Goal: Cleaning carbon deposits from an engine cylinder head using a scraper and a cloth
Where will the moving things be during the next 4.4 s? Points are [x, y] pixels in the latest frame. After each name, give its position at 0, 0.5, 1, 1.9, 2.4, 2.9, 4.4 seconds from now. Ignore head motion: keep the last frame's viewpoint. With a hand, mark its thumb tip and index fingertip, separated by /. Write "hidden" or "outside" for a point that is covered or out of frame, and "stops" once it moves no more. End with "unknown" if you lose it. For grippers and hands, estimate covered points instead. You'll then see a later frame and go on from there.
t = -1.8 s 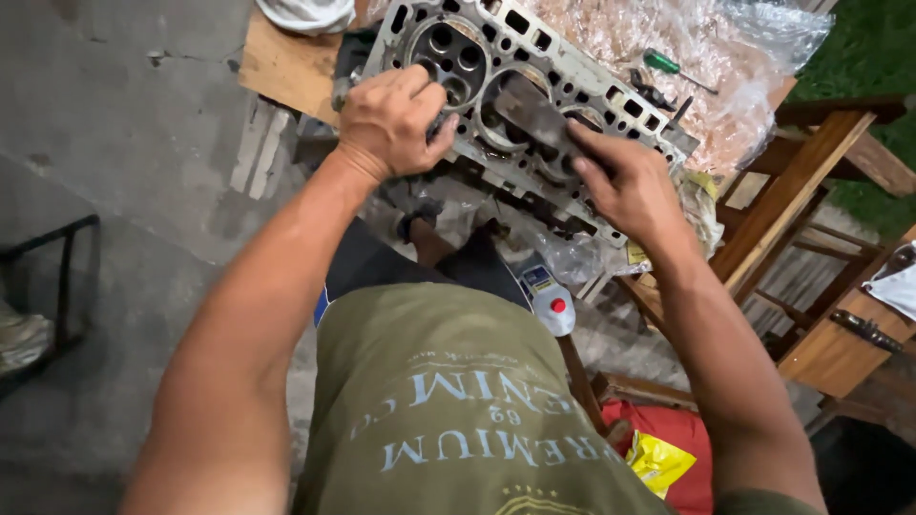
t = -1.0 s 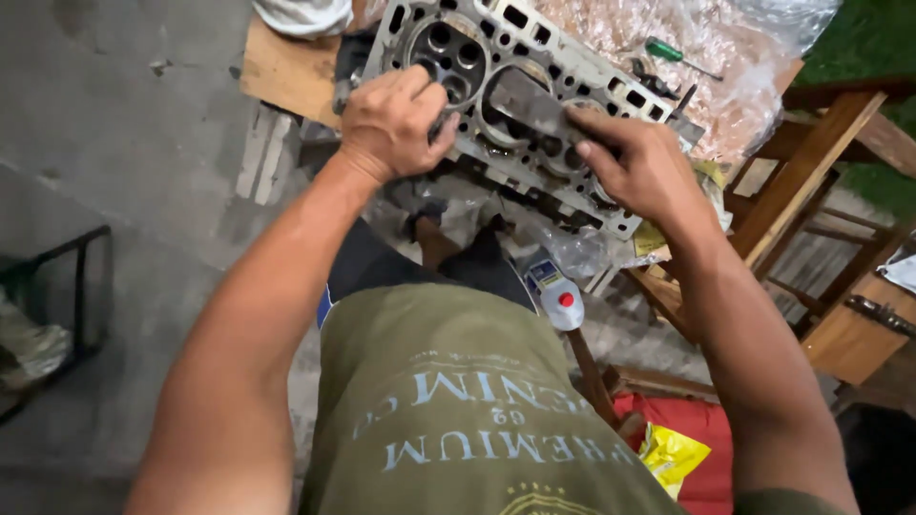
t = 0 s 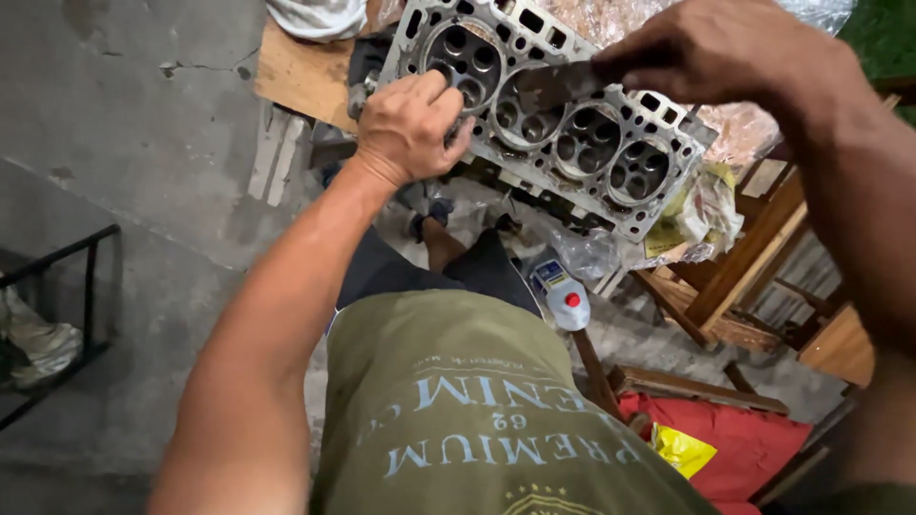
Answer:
metal scraper with wooden handle: [590, 76] [577, 65] [617, 157] [578, 144] [581, 141] [578, 142] [567, 133]
right hand: [628, 83]/[594, 63] [626, 69]/[587, 61] [628, 193]/[628, 169] [589, 171]/[581, 122] [592, 169]/[583, 122] [591, 170]/[582, 123] [585, 163]/[567, 116]

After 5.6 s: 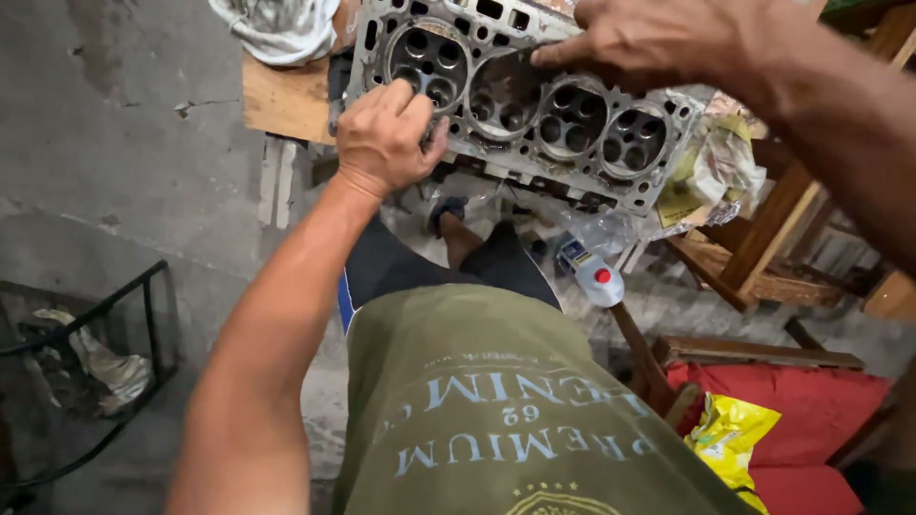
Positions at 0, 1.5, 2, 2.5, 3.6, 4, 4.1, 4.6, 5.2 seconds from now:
metal scraper with wooden handle: [551, 61] [477, 102] [481, 90] [479, 84] [481, 87] [466, 78] [473, 82] [506, 24] [488, 21]
left hand: [444, 109]/[417, 119] [378, 113]/[373, 81] [381, 112]/[381, 86] [381, 108]/[381, 86] [383, 115]/[383, 89] [381, 115]/[382, 88] [379, 113]/[379, 86] [380, 116]/[378, 91] [383, 121]/[378, 96]
right hand: [558, 51]/[566, 47] [481, 135]/[467, 71] [505, 106]/[467, 59] [501, 96]/[462, 51] [479, 103]/[460, 52] [479, 108]/[451, 49] [512, 90]/[454, 50] [543, 5]/[533, 6] outside

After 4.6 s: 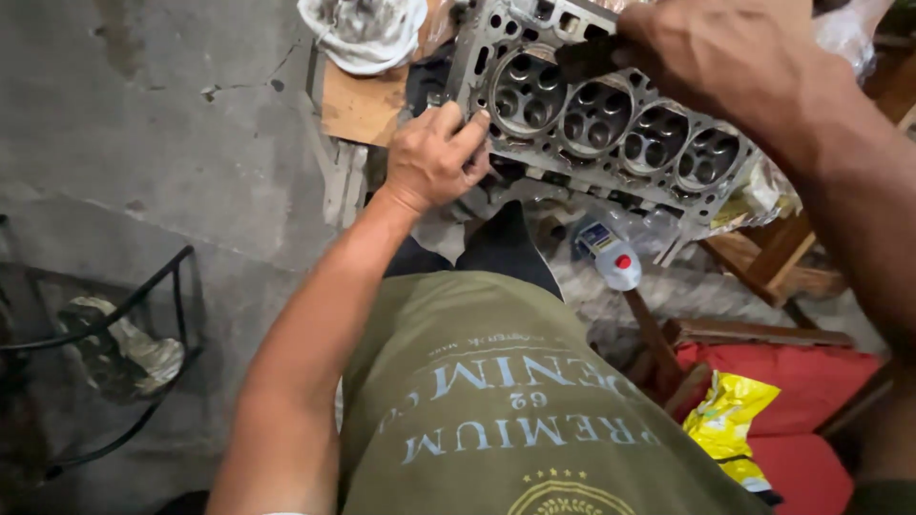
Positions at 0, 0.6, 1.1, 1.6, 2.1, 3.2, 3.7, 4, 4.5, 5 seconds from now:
metal scraper with wooden handle: [615, 53] [587, 43] [581, 49] [577, 42] [643, 91] [587, 113] [570, 112] [570, 123] [583, 237] [578, 146]
left hand: [483, 137]/[484, 114] [484, 140]/[482, 118] [483, 139]/[483, 115] [484, 138]/[485, 114] [488, 132]/[486, 112] [487, 130]/[478, 130] [489, 122]/[482, 126] [485, 130]/[476, 131] [494, 151]/[487, 129] [478, 151]/[473, 100]
right hand: [659, 39]/[643, 36] [637, 14]/[627, 17] [612, 11]/[624, 13] [592, 31]/[615, 46] [639, 115]/[635, 62] [576, 111]/[565, 41] [580, 118]/[547, 52] [543, 114]/[543, 53] [578, 212]/[638, 159] [571, 156]/[588, 82]

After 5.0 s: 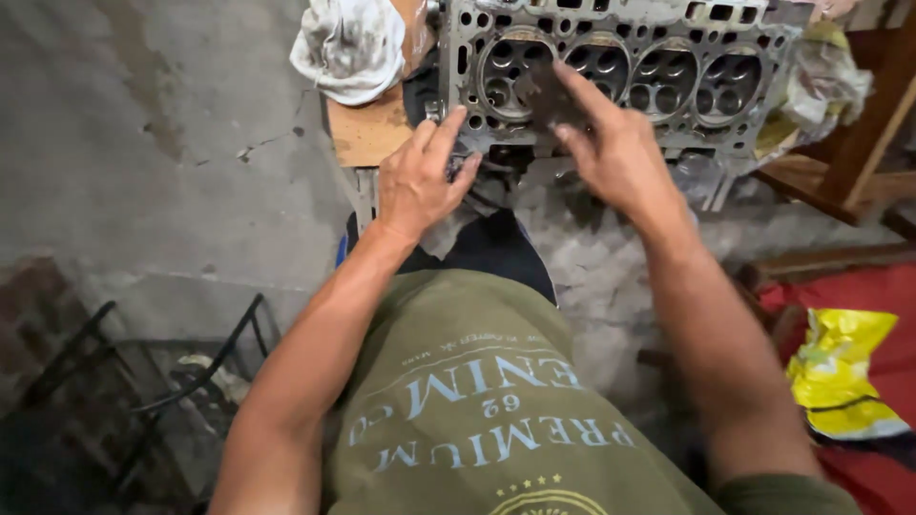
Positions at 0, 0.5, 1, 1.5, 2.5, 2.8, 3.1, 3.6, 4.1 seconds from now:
metal scraper with wooden handle: [568, 123] [548, 140] [570, 94] [538, 98] [537, 109] [534, 100] [542, 110] [542, 96] [538, 112]
right hand: [564, 135]/[561, 59] [534, 122]/[548, 55] [566, 116]/[553, 43] [534, 109]/[529, 65] [538, 99]/[514, 66] [535, 92]/[517, 61] [550, 105]/[515, 79] [535, 106]/[521, 67] [548, 111]/[515, 78]

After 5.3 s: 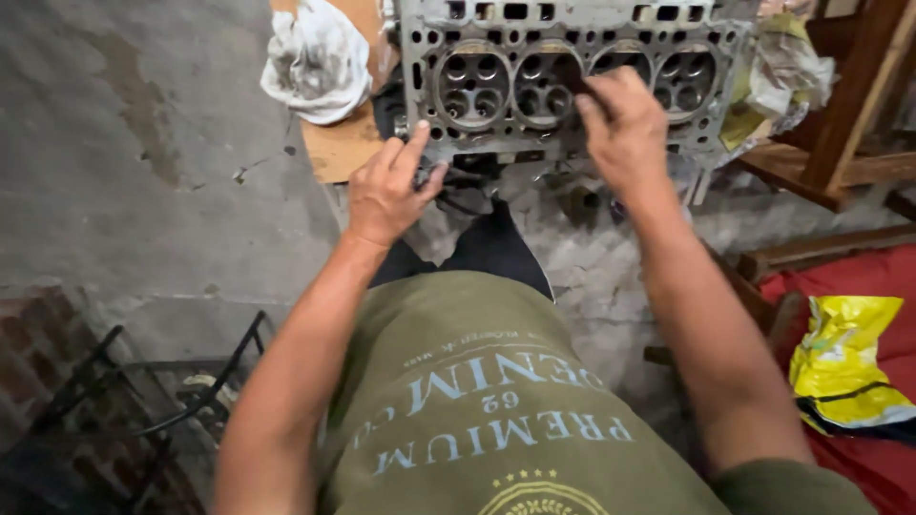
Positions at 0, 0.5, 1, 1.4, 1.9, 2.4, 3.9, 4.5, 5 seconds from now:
metal scraper with wooden handle: [590, 94] [575, 117] [603, 111] [604, 109] [607, 111] [610, 120] [622, 110] [582, 105] [603, 107]
right hand: [581, 99]/[580, 85] [558, 91]/[552, 80] [576, 94]/[556, 93] [572, 89]/[558, 92] [570, 94]/[557, 96] [577, 95]/[564, 98] [579, 99]/[568, 113] [546, 86]/[553, 79] [540, 99]/[558, 104]

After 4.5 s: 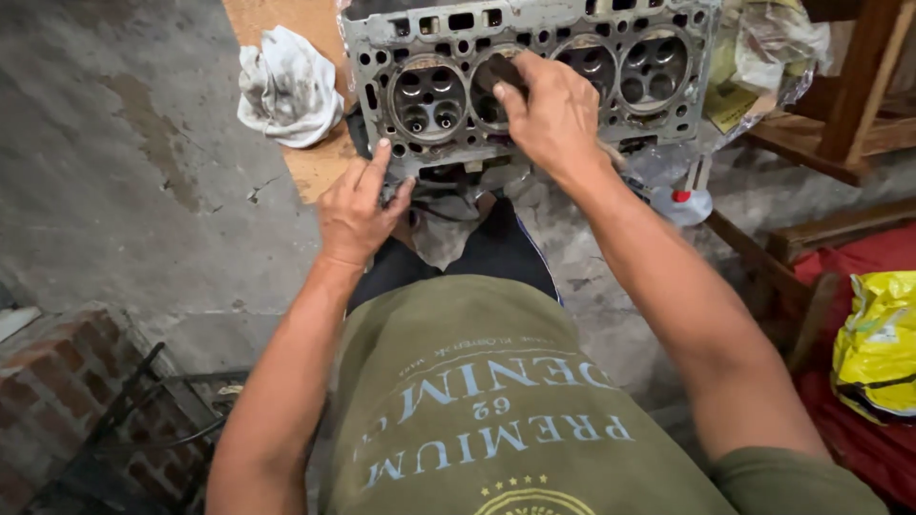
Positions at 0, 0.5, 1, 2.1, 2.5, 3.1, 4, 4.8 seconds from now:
metal scraper with wooden handle: [544, 106] [567, 105] [545, 111] [569, 109] [659, 80] [581, 88] [529, 164] [541, 137]
left hand: [410, 176]/[385, 143] [410, 175]/[387, 143] [409, 174]/[386, 143] [409, 175]/[386, 143] [408, 176]/[384, 144] [408, 180]/[380, 143] [384, 180]/[382, 147] [379, 182]/[382, 147]
right hand: [504, 90]/[512, 82] [502, 103]/[521, 107] [502, 88]/[514, 86] [514, 93]/[521, 84] [578, 68]/[602, 56] [544, 79]/[552, 74] [531, 103]/[540, 100] [543, 94]/[552, 88]

